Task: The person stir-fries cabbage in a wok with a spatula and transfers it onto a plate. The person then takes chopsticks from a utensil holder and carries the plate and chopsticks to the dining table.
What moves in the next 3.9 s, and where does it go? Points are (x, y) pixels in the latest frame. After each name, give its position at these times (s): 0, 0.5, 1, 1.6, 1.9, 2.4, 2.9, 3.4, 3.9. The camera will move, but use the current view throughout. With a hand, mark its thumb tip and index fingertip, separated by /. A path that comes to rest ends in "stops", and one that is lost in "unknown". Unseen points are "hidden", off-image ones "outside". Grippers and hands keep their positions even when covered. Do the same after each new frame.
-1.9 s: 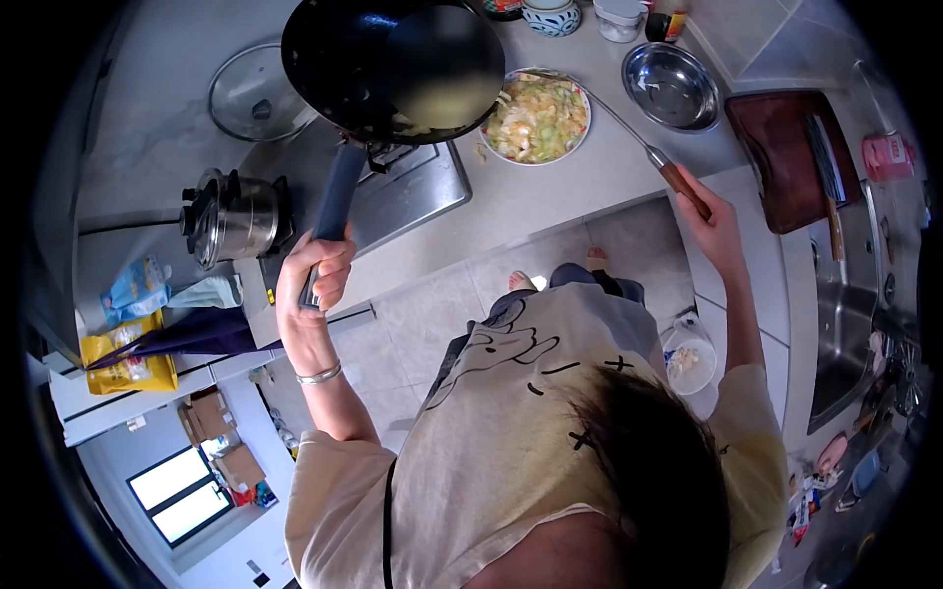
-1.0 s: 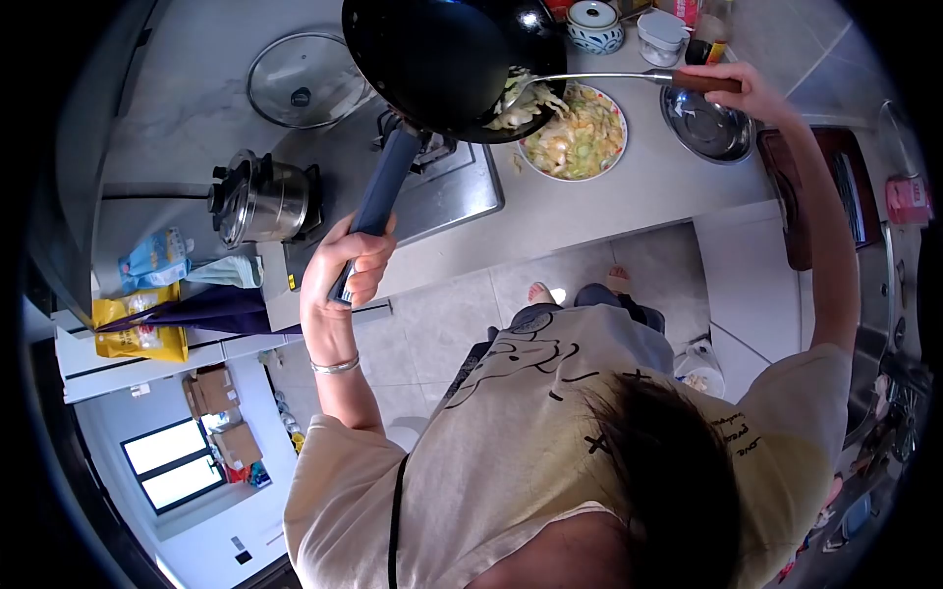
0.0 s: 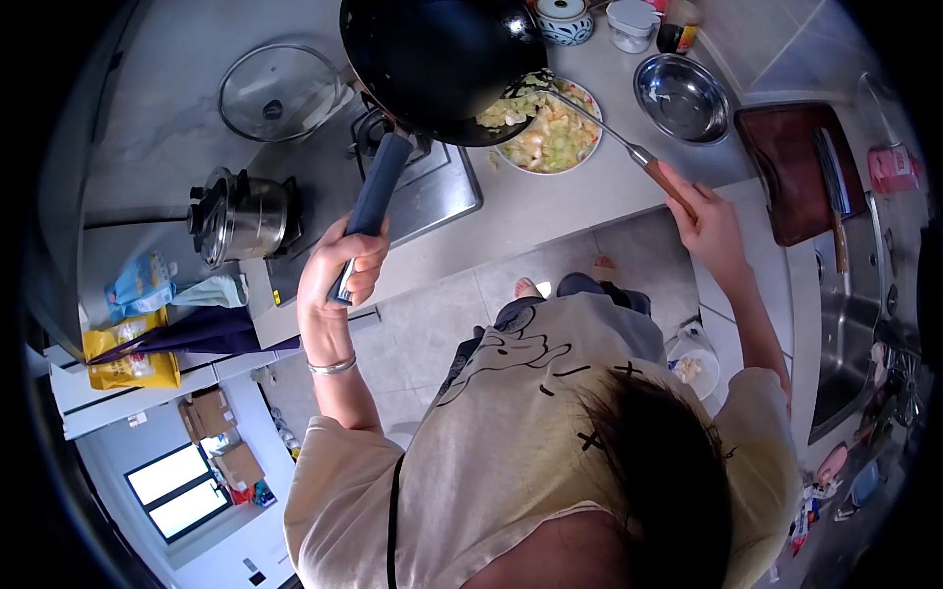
black wok with gray handle: (442, 65) (435, 60) (414, 66) (412, 67) (413, 66) (421, 59) (432, 61) (421, 65) (413, 70)
metal spatula with wooden handle: (607, 128) (621, 145) (627, 162) (638, 178) (638, 178) (579, 71) (604, 58) (622, 83) (581, 52)
stir-fried cabbage: (516, 106) (517, 102) (493, 101) (490, 102) (490, 100) (497, 97) (514, 99) (544, 123) (544, 123)
left hand: (375, 241)/(378, 233) (373, 230)/(378, 221) (363, 231)/(368, 226) (359, 230)/(362, 226) (359, 227)/(362, 224) (358, 231)/(362, 224) (365, 243)/(366, 236) (363, 245)/(362, 238) (353, 250)/(352, 246)
right hand: (674, 201)/(665, 164) (682, 227)/(680, 191) (686, 247)/(684, 212) (697, 269)/(696, 234) (700, 266)/(698, 230) (669, 110)/(651, 80) (701, 67)/(665, 44) (722, 96)/(690, 72) (681, 64)/(639, 36)

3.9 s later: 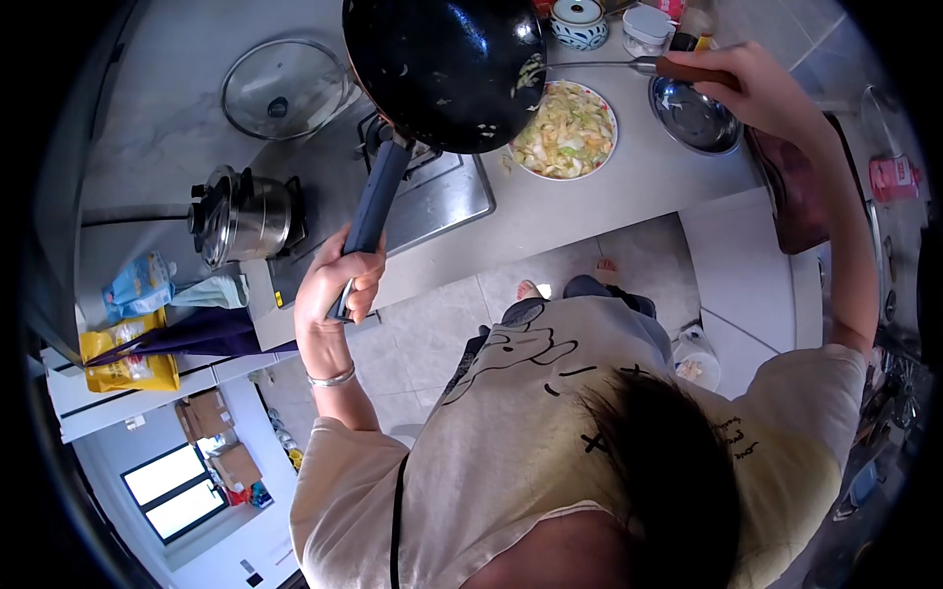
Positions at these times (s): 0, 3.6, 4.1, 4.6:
metal spatula with wooden handle: (613, 63) hidden hidden (575, 54)

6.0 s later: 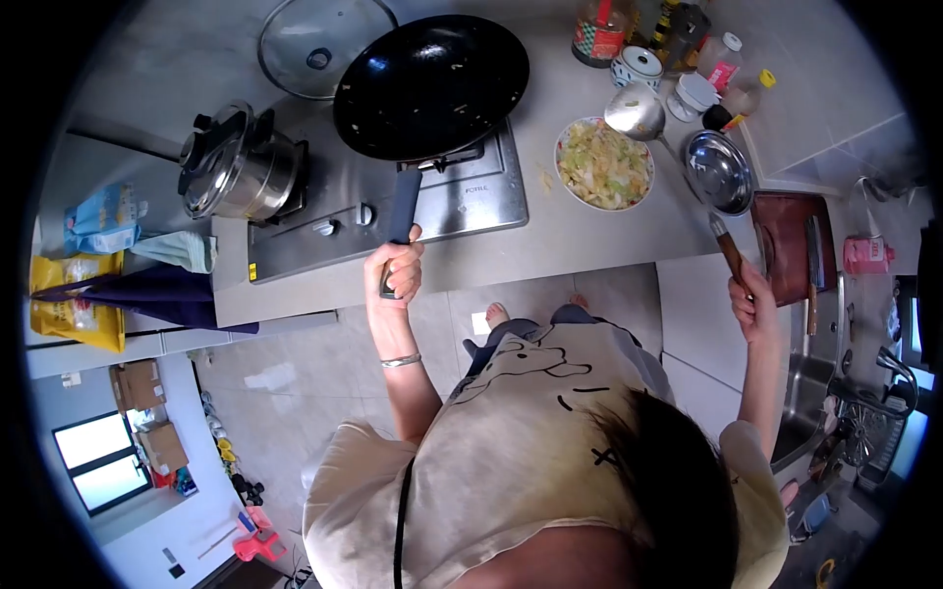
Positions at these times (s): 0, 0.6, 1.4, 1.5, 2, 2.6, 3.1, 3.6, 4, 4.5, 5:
metal spatula with wooden handle: (687, 177) (664, 209) (664, 206) (664, 199) (654, 210) (638, 193) (706, 214) (714, 225) (707, 221) (697, 230) (696, 230)
left hand: (402, 245)/(410, 237) (497, 245)/(537, 256) (693, 260)/(713, 283) (686, 259)/(707, 279) (691, 259)/(708, 282) (667, 274)/(664, 279) (724, 285)/(717, 305) (730, 298)/(723, 318) (723, 299)/(716, 320) (717, 305)/(712, 321) (711, 301)/(705, 313)
right hand: (746, 264)/(734, 255) (674, 294)/(671, 292) (697, 293)/(693, 277) (699, 296)/(697, 279) (690, 298)/(699, 291) (818, 276)/(821, 271) unknown

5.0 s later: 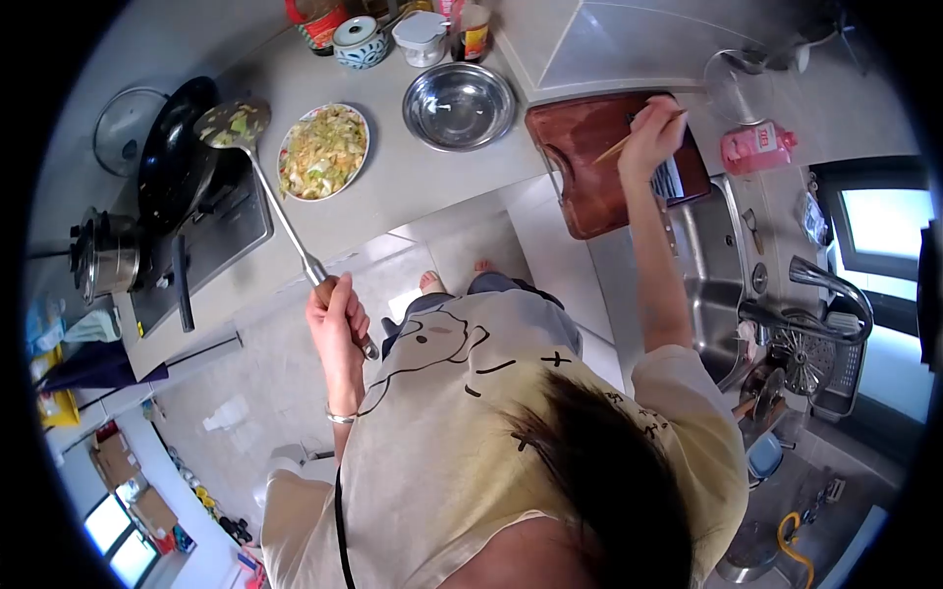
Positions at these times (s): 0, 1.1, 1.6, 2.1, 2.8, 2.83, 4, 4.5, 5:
metal spatula with wooden handle: (281, 215) (262, 180) (271, 204) (295, 253) (284, 245) (284, 244) (270, 247) (181, 231) (196, 218)
pair of wooden chopsticks: (631, 138) (369, 230) (389, 124) (359, 142) (352, 121) (348, 125) (371, 133) (342, 137) (343, 147)
left hand: (344, 275)/(342, 291) (302, 213)/(314, 222) (291, 257)/(294, 277) (286, 317)/(279, 337) (264, 312)/(253, 328) (264, 312)/(254, 326) (261, 311)/(256, 322) (182, 253)/(184, 269) (190, 228)/(190, 242)
right hand: (665, 101)/(650, 102) (435, 237)/(420, 232) (454, 108)/(438, 115) (389, 123)/(384, 130) (372, 100)/(370, 107) (368, 103)/(366, 110) (389, 117)/(384, 124) (355, 128)/(356, 132) (347, 137)/(352, 140)

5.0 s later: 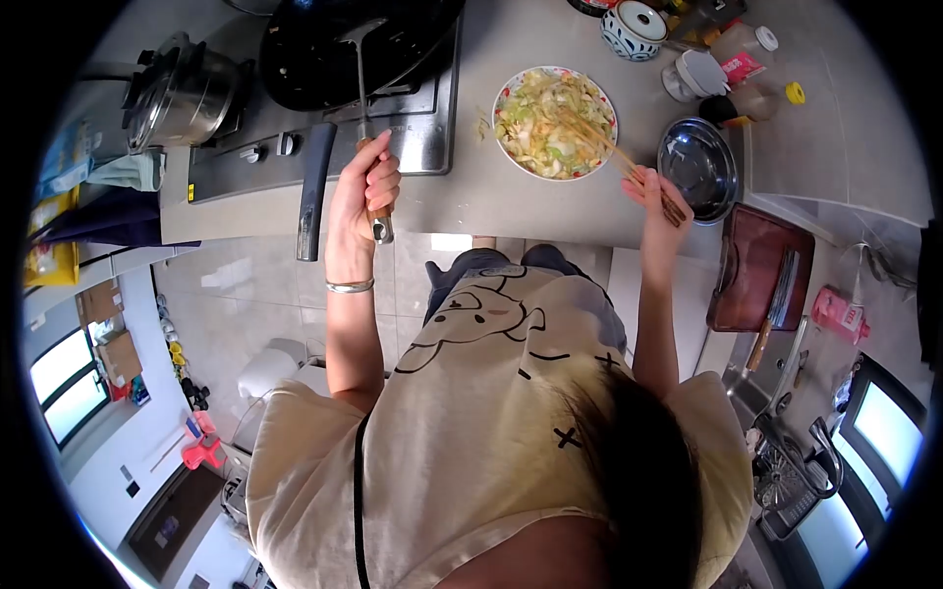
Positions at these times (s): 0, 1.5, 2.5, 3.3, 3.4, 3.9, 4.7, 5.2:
white plate with red floral rim: (554, 124) (554, 124) (554, 126) (559, 145) (559, 151) (523, 240) (253, 415) (189, 396)
stir-fried cabbage: (554, 124) (554, 124) (554, 126) (560, 145) (560, 151) (523, 242) (252, 416) (188, 396)
pair of wooden chopsticks: (622, 161) (636, 174) (663, 201) (630, 167) (629, 168) (637, 182) (200, 297) (280, 124)
left hand: (381, 135)/(378, 156) (497, 198)/(502, 191) (530, 169)/(526, 157) (530, 188)/(530, 173) (525, 198)/(524, 182) (488, 333)/(478, 288) (286, 460)/(274, 438) (217, 433)/(211, 415)
right hand: (655, 173)/(645, 169) (683, 192)/(666, 188) (706, 219)/(689, 212) (687, 187)/(670, 182) (693, 188)/(675, 185) (695, 152)/(682, 159) (89, 244)/(145, 266) (237, 152)/(246, 146)

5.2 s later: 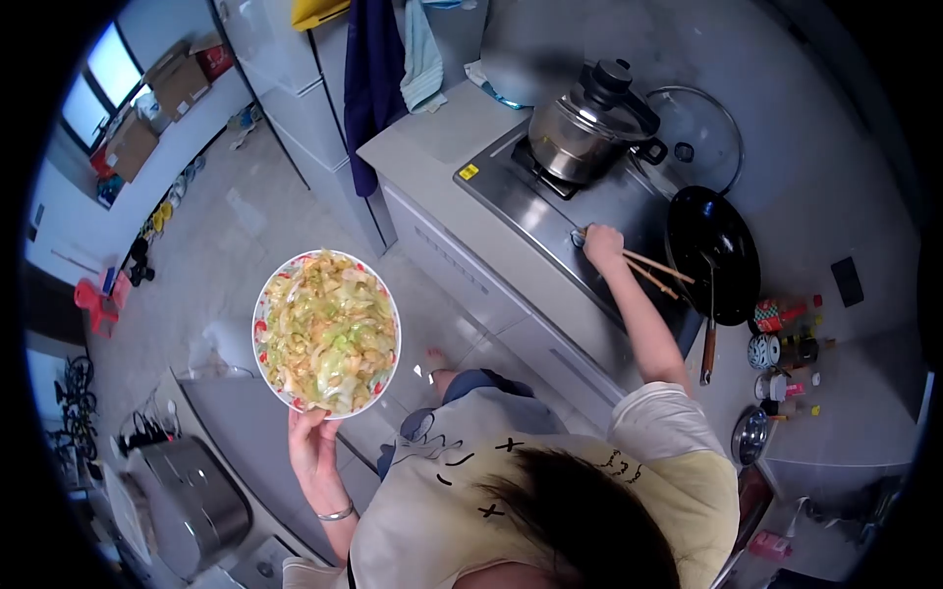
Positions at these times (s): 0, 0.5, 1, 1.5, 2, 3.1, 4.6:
white plate with red floral rim: (327, 334) (294, 234) (215, 190) (138, 194) (78, 227) hidden hidden
stir-fried cabbage: (327, 334) (294, 234) (215, 190) (138, 194) (78, 227) hidden hidden
pair of wooden chopsticks: (648, 269) (626, 262) (585, 262) (301, 215) (171, 119) (83, 341) hidden
left hand: (317, 413)/(307, 379) (276, 317)/(272, 293) (214, 250)/(219, 238) (141, 239)/(147, 232) (89, 251)/(91, 255) (66, 433)/(71, 442) unknown
right hand: (590, 235)/(592, 237) (586, 243)/(582, 241) (541, 241)/(540, 230) (294, 215)/(303, 221) (157, 141)/(161, 140) (85, 347)/(86, 342) unknown

